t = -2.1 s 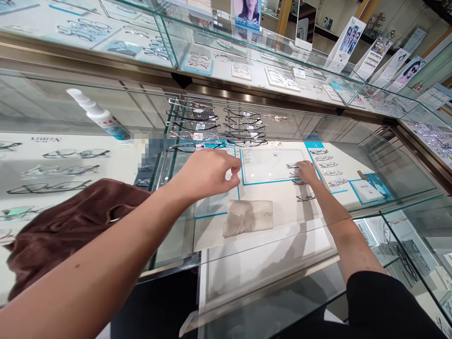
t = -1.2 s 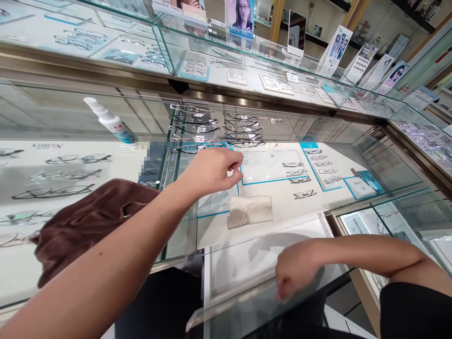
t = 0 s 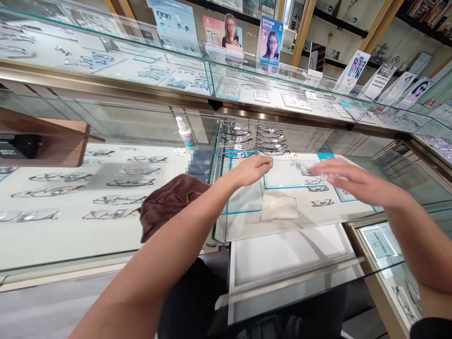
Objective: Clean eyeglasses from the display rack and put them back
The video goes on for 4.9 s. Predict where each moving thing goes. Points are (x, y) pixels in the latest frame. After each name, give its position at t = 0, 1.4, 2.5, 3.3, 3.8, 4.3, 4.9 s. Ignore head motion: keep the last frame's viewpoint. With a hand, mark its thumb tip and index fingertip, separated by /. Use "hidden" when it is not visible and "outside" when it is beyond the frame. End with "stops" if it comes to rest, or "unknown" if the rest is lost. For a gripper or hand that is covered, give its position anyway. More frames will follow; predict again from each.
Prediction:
beige cleaning cloth: (279, 207) (279, 207) (279, 207) (267, 181) (241, 194) (235, 203) (235, 203)
bunch of dark-framed eyeglasses: (273, 148) (273, 148) (273, 148) (273, 148) (273, 148) (272, 146) (283, 200)
left hand: (268, 168)/(262, 170) (261, 173)/(258, 173) (262, 171)/(259, 171) (265, 155)/(261, 161) (255, 139)/(251, 142) (260, 152)/(261, 157) (263, 153)/(262, 158)
right hand: (326, 176)/(306, 173) (309, 171)/(306, 169) unknown

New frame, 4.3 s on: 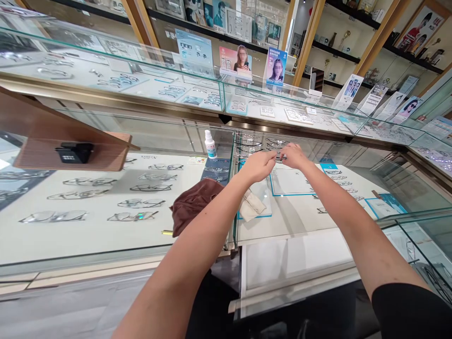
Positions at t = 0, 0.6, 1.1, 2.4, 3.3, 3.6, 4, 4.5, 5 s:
bunch of dark-framed eyeglasses: (280, 156) (295, 202) (291, 252) (285, 205) stops
bunch of black-framed eyeglasses: (278, 144) (278, 144) (278, 144) (278, 144) (278, 144) (278, 144) (275, 147) (294, 161) (295, 283)
left hand: (271, 161)/(272, 165) (274, 161)/(273, 166) (272, 165)/(271, 169) (269, 165)/(271, 167) (270, 166)/(267, 168) (270, 165)/(267, 168) (271, 167)/(268, 170) (278, 169)/(271, 169) (274, 173)/(268, 167)
right hand: (283, 160)/(280, 161) (305, 203)/(300, 208) (301, 255)/(296, 254) (289, 208)/(286, 209) (298, 298)/(307, 296) (288, 160)/(288, 166) (282, 149)/(279, 150) (300, 164)/(297, 167) (310, 280)/(305, 290)

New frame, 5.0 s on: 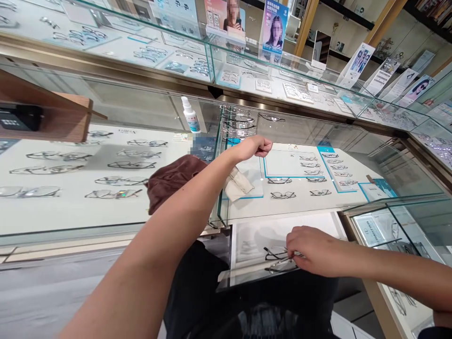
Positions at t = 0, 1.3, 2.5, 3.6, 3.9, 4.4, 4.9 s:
bunch of black-framed eyeglasses: (280, 260) (275, 172) stops
left hand: (265, 153)/(259, 145) (268, 153)/(263, 156) stops
right hand: (297, 257)/(291, 265) (281, 172)/(278, 174) (279, 172)/(276, 171) (280, 173)/(278, 174) (281, 172)/(278, 173) (279, 170)/(275, 167) (280, 169)/(275, 166)

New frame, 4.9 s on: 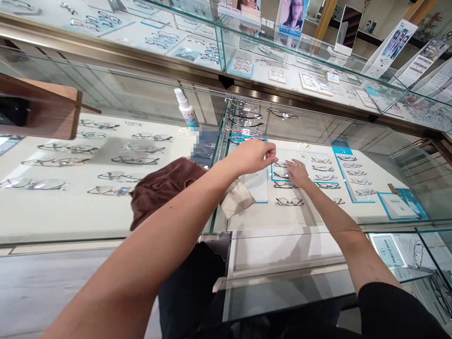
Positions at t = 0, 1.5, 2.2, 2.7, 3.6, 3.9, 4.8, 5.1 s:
thin metal eyeglasses: (283, 115) (285, 115) (280, 231) (294, 167) (284, 156) (285, 155) hidden hidden
left hand: (275, 159)/(268, 160) (271, 148)/(268, 157) (267, 143)/(263, 152) (268, 147)/(264, 153) (265, 152)/(259, 153) (265, 152)/(261, 155) (252, 197)/(252, 182) (229, 206)/(231, 210)
right hand: (289, 170)/(284, 166) (285, 127)/(285, 119) (280, 251)/(279, 228) (284, 172)/(288, 161) (283, 159)/(283, 157) (283, 160)/(282, 163) (276, 156)/(274, 158) (252, 135)/(249, 136)

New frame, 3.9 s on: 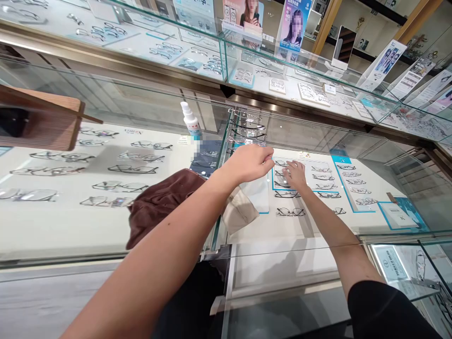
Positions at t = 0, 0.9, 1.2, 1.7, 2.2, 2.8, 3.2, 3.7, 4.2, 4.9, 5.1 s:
beige cleaning cloth: (239, 211) (245, 209) (231, 215) (87, 195) (102, 199) (90, 199) (87, 200) (86, 201) (86, 200) (82, 208) (84, 207)
bunch of tagged eyeglasses: (248, 137) (248, 137) (250, 141) (252, 143) (249, 291) (253, 194) (251, 193) (251, 192) (252, 191) (249, 202) (249, 202)
left hand: (267, 162)/(263, 165) (254, 209)/(254, 193) (230, 219)/(232, 222) (65, 179)/(68, 181) (87, 185)/(83, 188) (38, 192)/(36, 194) (39, 193)/(30, 196) (38, 194)/(28, 196) (39, 194)/(29, 197) (39, 203)/(34, 202) (37, 201)/(27, 206)
right hand: (283, 169)/(282, 171) (278, 167)/(276, 168) (254, 145)/(251, 145) (255, 142)/(248, 147) (264, 280)/(257, 295) (259, 194)/(257, 197) (254, 193)/(251, 195) (254, 195)/(251, 192) (252, 195)/(248, 190) (243, 160)/(244, 168) (256, 128)/(254, 130)

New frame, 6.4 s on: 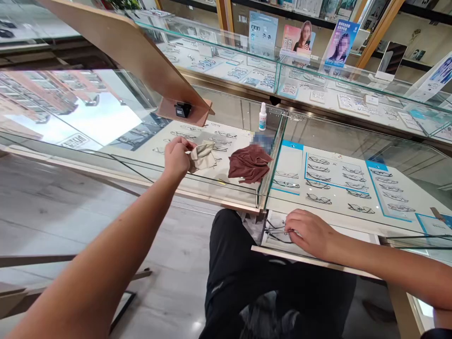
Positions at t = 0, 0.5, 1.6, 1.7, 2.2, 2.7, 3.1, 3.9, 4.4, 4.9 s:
bunch of dark tagged eyeglasses: (278, 232) (288, 177) (285, 164) (286, 164) (287, 163) (286, 162) (290, 162) (290, 162) (290, 162) hidden
pale thin-rimmed eyeglasses: (295, 118) (295, 118) (295, 118) (295, 118) (295, 118) (295, 118) (295, 118) (294, 115) (295, 115) (274, 156)
right hand: (290, 230)/(286, 238) (296, 181)/(291, 181) (288, 165)/(287, 164) (289, 166)/(287, 165) (290, 165)/(288, 164) (291, 162)/(287, 163) (274, 179)/(273, 182) (294, 128)/(294, 130) (292, 121)/(292, 124) (289, 177)/(279, 166)

